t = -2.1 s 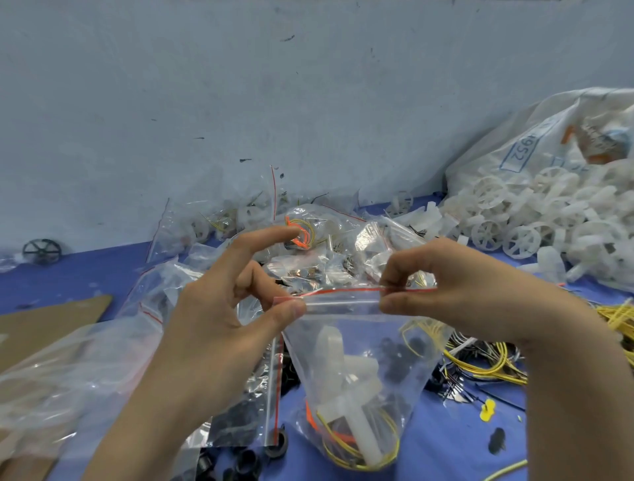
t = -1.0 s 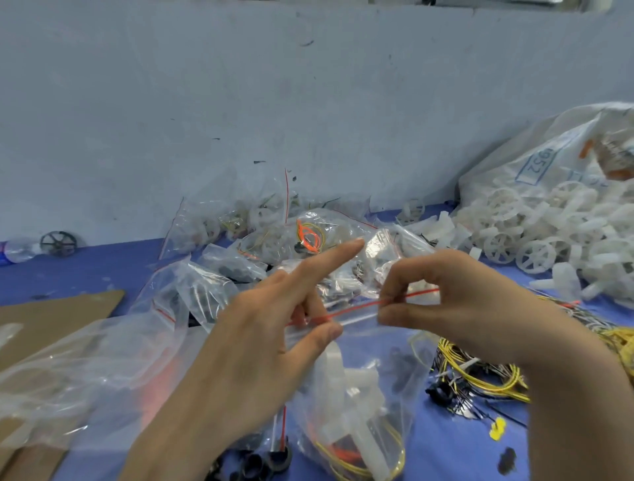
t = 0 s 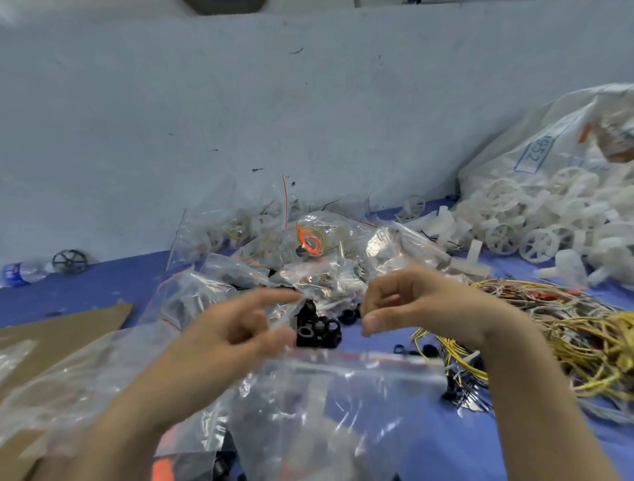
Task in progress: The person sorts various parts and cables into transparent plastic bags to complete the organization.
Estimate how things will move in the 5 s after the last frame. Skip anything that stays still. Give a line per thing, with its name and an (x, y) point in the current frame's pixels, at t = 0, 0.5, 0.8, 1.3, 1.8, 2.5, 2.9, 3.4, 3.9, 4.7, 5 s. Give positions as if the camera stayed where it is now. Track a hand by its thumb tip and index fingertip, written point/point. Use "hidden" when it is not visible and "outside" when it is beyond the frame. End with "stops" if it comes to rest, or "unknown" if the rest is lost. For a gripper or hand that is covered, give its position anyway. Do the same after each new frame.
clear zip bag filled with parts: (327, 417) (346, 437) (324, 417) (306, 370) (319, 135) (270, 205) stops
clear zip bag with red seal: (228, 402) (228, 402) (228, 402) (228, 402) (228, 402) (226, 398) (244, 400) (235, 404) (256, 391) (344, 389) (331, 372)
black plastic cap: hidden hidden hidden hidden hidden (329, 347) (343, 313) hidden hidden hidden hidden
left hand: (298, 343)/(310, 308) (319, 395)/(312, 387) (316, 346)/(311, 347) (262, 270)/(266, 281) (207, 288)/(212, 298) (300, 404)/(307, 353) (285, 355)/(275, 342) (293, 386)/(299, 332) (307, 331)/(310, 287) (441, 408)/(406, 335) (420, 414)/(384, 341)
right hand: (356, 332)/(369, 333) (327, 392)/(338, 396) (324, 351)/(351, 360) (319, 365)/(286, 329) (361, 144)/(340, 158) (318, 347)/(318, 333) (342, 305)/(340, 301) (340, 342)/(333, 351) (291, 304)/(303, 335) (360, 295)/(379, 323) (371, 292)/(389, 319)

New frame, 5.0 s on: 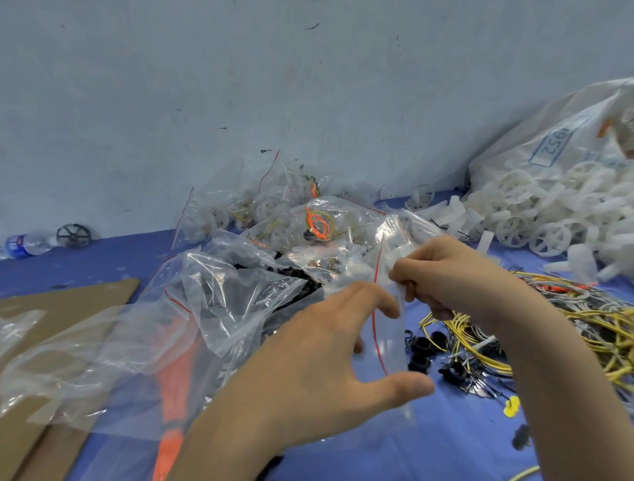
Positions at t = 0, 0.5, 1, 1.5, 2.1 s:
clear zip bag with red seal: (362, 347) (359, 334) (348, 333) (253, 270) (297, 280)
black plastic cap: hidden hidden (395, 293) (354, 324) (301, 364)
small clear bag of metal parts: (325, 261) (325, 261) (325, 261) (314, 255) (441, 196)
left hand: (449, 393)/(409, 321) (389, 336)/(366, 358) (382, 316)/(376, 335) (211, 249)/(209, 272) (282, 267)/(279, 285)
right hand: (389, 274)/(409, 302) (423, 262)/(434, 275) (369, 282)/(379, 243) (325, 266)/(321, 239) (470, 225)/(452, 221)

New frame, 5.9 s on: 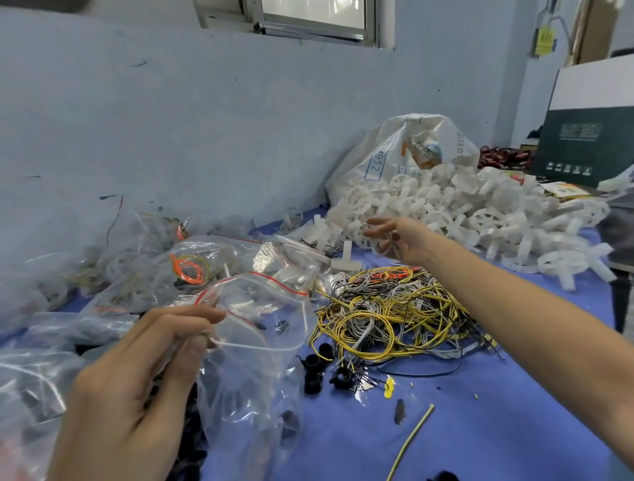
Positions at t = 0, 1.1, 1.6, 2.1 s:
clear zip bag with red seal: (253, 377) (248, 391) hidden hidden
coiled yellow wire: hidden (373, 251) (402, 268) hidden
right hand: (376, 235)/(362, 226) (382, 245)/(380, 255) (413, 229)/(386, 221) unknown

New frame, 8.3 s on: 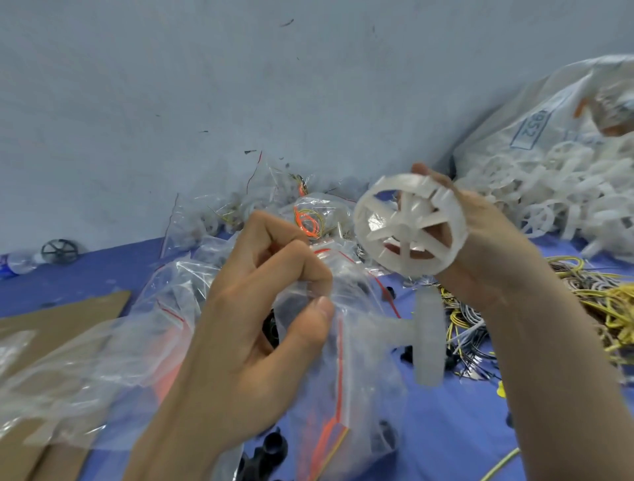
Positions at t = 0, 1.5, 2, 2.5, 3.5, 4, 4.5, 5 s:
clear zip bag with red seal: (342, 372) (434, 291) (403, 317) (393, 332) (382, 333) (390, 358) (396, 349) (392, 354)
small clear bag of metal parts: (357, 397) (471, 309) hidden hidden hidden hidden hidden hidden
coiled yellow wire: (332, 453) hidden hidden (394, 452) (373, 442) (363, 441) (364, 439) (358, 441)
orange wire bundle: (320, 448) (466, 332) (390, 416) (373, 446) (357, 432) (357, 422) (354, 425) (348, 428)
white plastic wheel: (409, 225) hidden (409, 351) (390, 392) (377, 392) (385, 387) (387, 385) (379, 390)
white plastic wheel: (426, 335) outside outside (622, 400) (392, 368) (405, 370) stops
left hand: (327, 297)/(329, 302) (363, 284)/(368, 282) unknown

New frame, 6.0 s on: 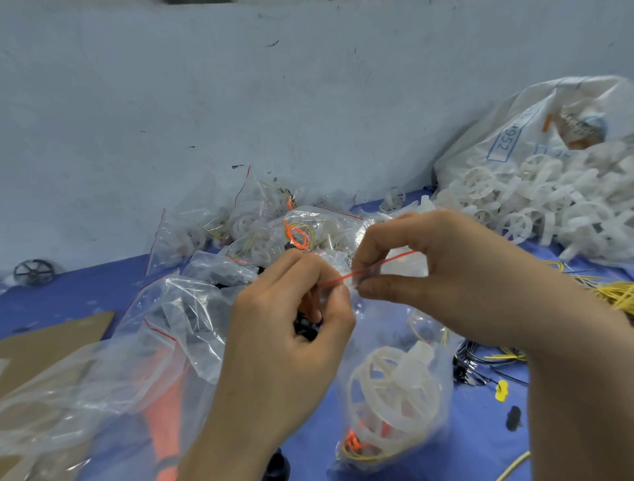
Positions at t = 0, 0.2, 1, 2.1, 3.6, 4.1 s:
clear zip bag with red seal: (391, 362) (393, 360) (387, 363) (377, 361) (378, 368) (372, 366)
orange wire bundle: (355, 441) (358, 439) (357, 430) stops
white plastic wheel: (383, 402) (383, 400) (382, 401) (373, 400) (370, 401) (366, 405)
white plastic wheel: (407, 382) (407, 382) (406, 387) (398, 384) (396, 395) (395, 399)
left hand: (346, 283)/(341, 301) (345, 285)/(339, 306) (355, 293)/(348, 310) (340, 297)/(335, 309) (344, 317)/(337, 327) (352, 308)/(331, 326)
right hand: (351, 291)/(352, 293) (342, 298)/(352, 295) (345, 302)/(351, 298) (329, 301)/(329, 303) (333, 323)/(337, 316) (351, 301)/(354, 296)

